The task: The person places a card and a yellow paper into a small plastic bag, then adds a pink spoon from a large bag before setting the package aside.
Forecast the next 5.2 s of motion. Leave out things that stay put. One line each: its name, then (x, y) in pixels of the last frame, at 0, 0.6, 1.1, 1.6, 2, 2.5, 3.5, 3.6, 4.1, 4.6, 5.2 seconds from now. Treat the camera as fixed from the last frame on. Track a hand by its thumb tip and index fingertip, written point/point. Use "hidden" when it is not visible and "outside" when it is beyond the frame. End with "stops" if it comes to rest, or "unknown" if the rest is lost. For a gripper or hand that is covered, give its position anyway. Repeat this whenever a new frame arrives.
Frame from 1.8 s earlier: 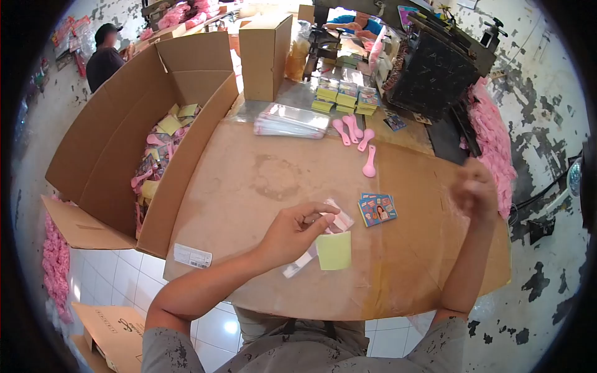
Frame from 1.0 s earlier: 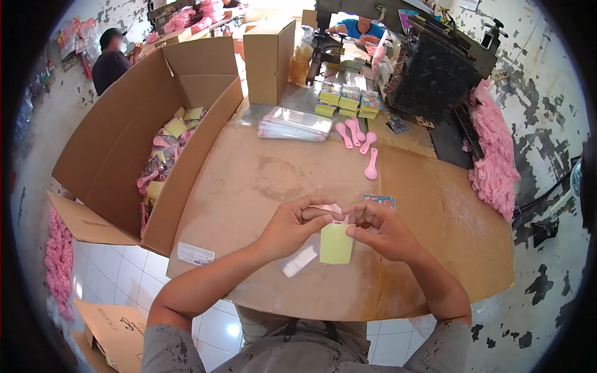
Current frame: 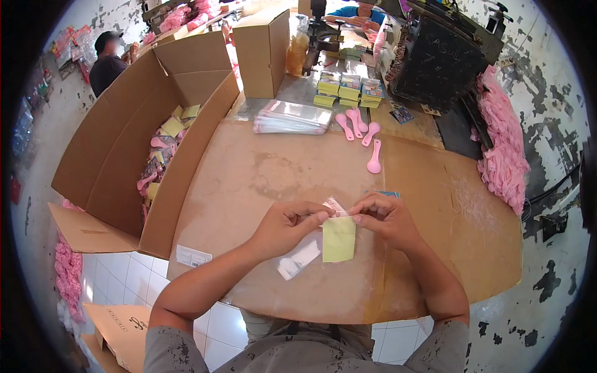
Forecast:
clear packet with yellow-backed card: (339, 239) (339, 221) hidden hidden hidden hidden hidden hidden hidden hidden hidden
blue picture card with yellow back: hidden hidden (381, 209) (383, 206) (347, 247) (363, 207) (327, 245) (326, 243) (324, 248) (320, 243) (321, 243)
pink plastic spoon: (354, 122) (354, 122) (354, 122) (354, 122) (354, 122) (354, 122) (354, 122) (354, 122) (352, 121) (367, 155) (350, 219)
pink plastic spoon: (344, 126) (344, 126) (344, 126) (344, 126) (344, 126) (344, 126) (344, 126) (344, 126) (344, 124) (359, 163) (358, 162)
pink plastic spoon: (370, 132) (370, 132) (370, 132) (370, 132) (370, 132) (370, 132) (370, 132) (370, 132) (371, 136) (373, 140) (373, 147)
left hand: (325, 221)/(332, 213) (324, 224)/(329, 209) (318, 213)/(313, 194) (318, 220)/(314, 210) (317, 218)/(316, 208) (321, 212)/(323, 195) (329, 234)/(337, 215) (331, 233)/(339, 215) (330, 238)/(337, 224) (331, 226)/(338, 215) (329, 225)/(338, 219)
right hand: (356, 217)/(351, 213) (359, 225)/(352, 208) (396, 207)/(394, 189) (401, 203)/(402, 196) (361, 237)/(356, 231) (378, 205)/(376, 195) (358, 221)/(349, 220) (367, 182)/(359, 178) (349, 140)/(347, 122) (376, 168)/(371, 161) (363, 214)/(359, 211)

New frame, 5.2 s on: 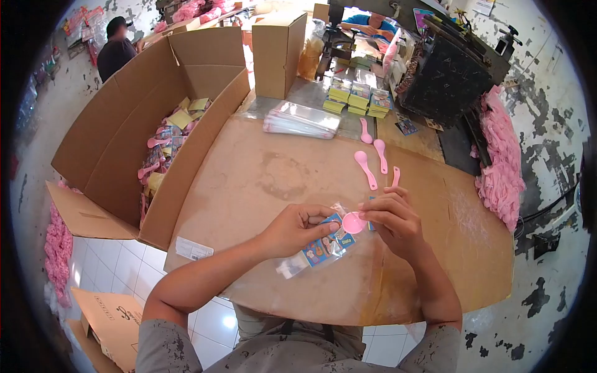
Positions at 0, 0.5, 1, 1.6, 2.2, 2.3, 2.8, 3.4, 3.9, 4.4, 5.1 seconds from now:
small clear plastic bag: (322, 248) (316, 259) (322, 249) (319, 250) (311, 272) (309, 271) (317, 270) (391, 202) (355, 240) (331, 249) (330, 244)
blue picture card with yellow back: (327, 243) (326, 254) (326, 246) (326, 250) (309, 270) (309, 268) (317, 266) (389, 207) (354, 246) (331, 255) (331, 244)
pink plastic spoon: (358, 221) (349, 234) (342, 238) (322, 251) (308, 287) (306, 285) (315, 282) hidden hidden (308, 279) (313, 263)
left hand: (336, 227)/(343, 221) (336, 233)/(342, 232) (336, 225)/(340, 224) (336, 226)/(343, 220) (341, 246)/(345, 240) (338, 246)/(344, 239) (331, 226)/(335, 219) (329, 222)/(333, 194) (340, 239)/(349, 209) (332, 226)/(342, 199) (333, 226)/(341, 205)
right hand: (369, 218)/(366, 215) (361, 239)/(355, 232) (364, 219)/(362, 202) (354, 239)/(349, 229) (360, 245)/(341, 241) (370, 253)/(347, 249) (362, 265)/(358, 260) (414, 195)/(414, 191) (372, 217)/(371, 211) (356, 212)/(355, 201) (408, 187)/(410, 183)

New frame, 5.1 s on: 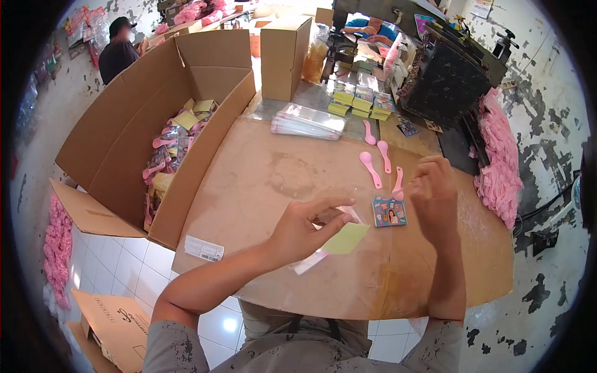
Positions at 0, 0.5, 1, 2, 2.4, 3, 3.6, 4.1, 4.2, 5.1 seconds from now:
small clear plastic bag: (343, 238) (346, 230) (347, 232) (353, 232) (354, 230) (330, 167) hidden hidden hidden hidden
blue picture card with yellow back: (344, 238) (346, 229) (347, 232) (353, 232) (354, 229) (330, 167) hidden hidden hidden hidden
pink plastic spoon: (330, 254) (330, 246) (335, 249) (345, 253) (344, 253) (339, 199) hidden hidden hidden hidden
blue picture card with yellow back: (390, 213) (390, 213) (390, 213) (390, 213) (390, 213) (390, 213) (397, 209) (395, 199) (392, 205) (385, 193)
left hand: (345, 220)/(352, 200) (342, 206)/(348, 194) (344, 209)/(350, 208) (340, 211)/(346, 208) (339, 209)/(345, 204) (305, 179)/(306, 166) (332, 222)/(330, 203) (329, 211)/(327, 203) (329, 207)/(330, 199) (338, 208)/(340, 200)
right hand: (414, 183)/(416, 179) (489, 208)/(488, 191) (363, 222)/(359, 210) (372, 217)/(370, 212) (371, 214)/(368, 199) (382, 208)/(378, 192) (397, 216)/(396, 200) (400, 197)/(400, 192) (393, 201)/(391, 194) (386, 203)/(393, 182)

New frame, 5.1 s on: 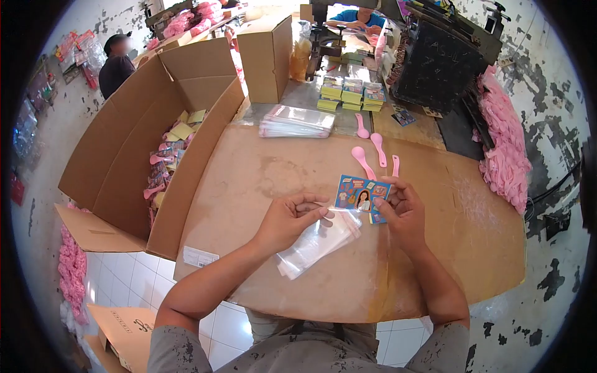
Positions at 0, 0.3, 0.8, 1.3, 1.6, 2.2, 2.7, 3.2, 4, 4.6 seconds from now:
pink plastic spoon: (396, 168) (396, 168) (396, 168) (397, 169) (403, 177) (369, 203) (355, 214) (317, 248) (319, 290) (309, 306)
small clear plastic bag: (314, 242) (316, 241) (318, 244) (319, 244) (318, 245) (320, 246) (321, 251) (317, 249) (361, 255) (344, 262)
blue picture card with yellow back: (362, 195) (362, 196) (343, 220) (324, 239) (323, 240) (326, 241) (324, 250) (326, 247) (337, 256) (347, 263)
left hand: (325, 210)/(328, 201) (327, 213)/(330, 203) (331, 229)/(336, 213) (331, 230)/(339, 215) (333, 230)/(339, 217) (336, 230)/(342, 215) (336, 230)/(342, 224) (336, 225)/(343, 222) (340, 251)/(351, 226) (340, 244)/(352, 234)
right hand: (377, 201)/(383, 178) (378, 200)/(383, 179) (365, 210)/(365, 197) (401, 184)/(402, 179) (407, 184)/(408, 173) (377, 200)/(386, 167) (364, 212)/(372, 182) (358, 225)/(347, 208) (378, 241)/(370, 240) (361, 226)/(359, 215)

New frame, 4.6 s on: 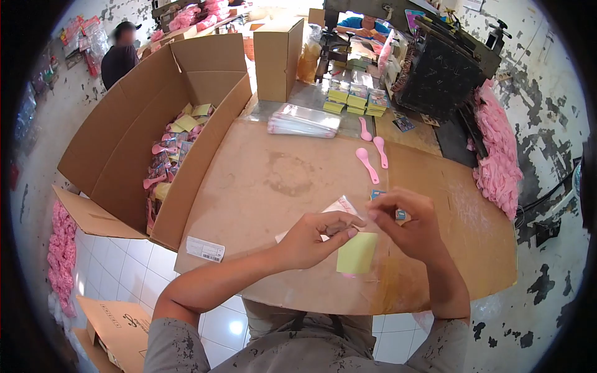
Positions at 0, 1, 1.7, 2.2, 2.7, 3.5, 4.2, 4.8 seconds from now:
pink plastic spoon: (350, 274) (331, 273) (327, 276) (324, 265) (324, 271) (321, 272) (330, 260) (336, 249)
small clear plastic bag: (356, 250) (342, 253) (340, 255) (338, 246) (337, 253) (337, 254) (343, 232) (343, 229)
blue picture card with yellow back: (356, 253) (342, 258) (340, 258) (338, 249) (337, 255) (337, 257) (343, 232) (343, 229)
left hand: (351, 234)/(361, 225) (344, 239)/(351, 219) (343, 237)/(348, 222) (342, 226)/(353, 204) (342, 236)/(348, 212) (343, 236)/(351, 211) (340, 214)/(348, 198) (339, 208)/(345, 196)
right hand: (373, 215)/(372, 205) (361, 206)/(362, 199) (356, 219)/(357, 214) (378, 201)/(379, 195) (354, 218)/(355, 209) (359, 211)/(360, 206) (479, 202)/(480, 187) (482, 194)/(480, 191)

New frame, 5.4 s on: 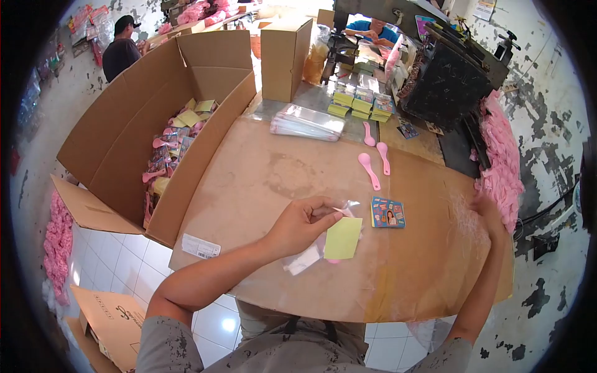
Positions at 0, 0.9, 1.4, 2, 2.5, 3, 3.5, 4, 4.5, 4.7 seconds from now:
pink plastic spoon: (334, 260) hidden hidden hidden (342, 262) (344, 252) hidden hidden hidden hidden
small clear plastic bag: (342, 237) (343, 238) (347, 238) (348, 238) (347, 240) (347, 229) (340, 191) hidden hidden hidden
blue picture card with yellow back: (342, 239) (342, 241) (347, 240) (348, 238) (348, 239) (347, 229) (342, 192) hidden hidden hidden
left hand: (339, 216)/(345, 208) (339, 218)/(343, 214) (340, 217)/(344, 214) (337, 219)/(344, 213) (336, 216)/(342, 212) (334, 211)/(339, 205) (321, 197)/(323, 192) (330, 223)/(327, 208) (324, 218)/(324, 211) (325, 215)/(325, 209)
right hand: (474, 210)/(473, 202) (360, 226)/(355, 222) (362, 223)/(357, 217) (367, 219)/(360, 215) (362, 222)/(357, 217) (359, 227)/(355, 208) (377, 210)/(376, 197) (394, 216)/(395, 201) (399, 205)/(400, 196) (396, 207)/(396, 201)

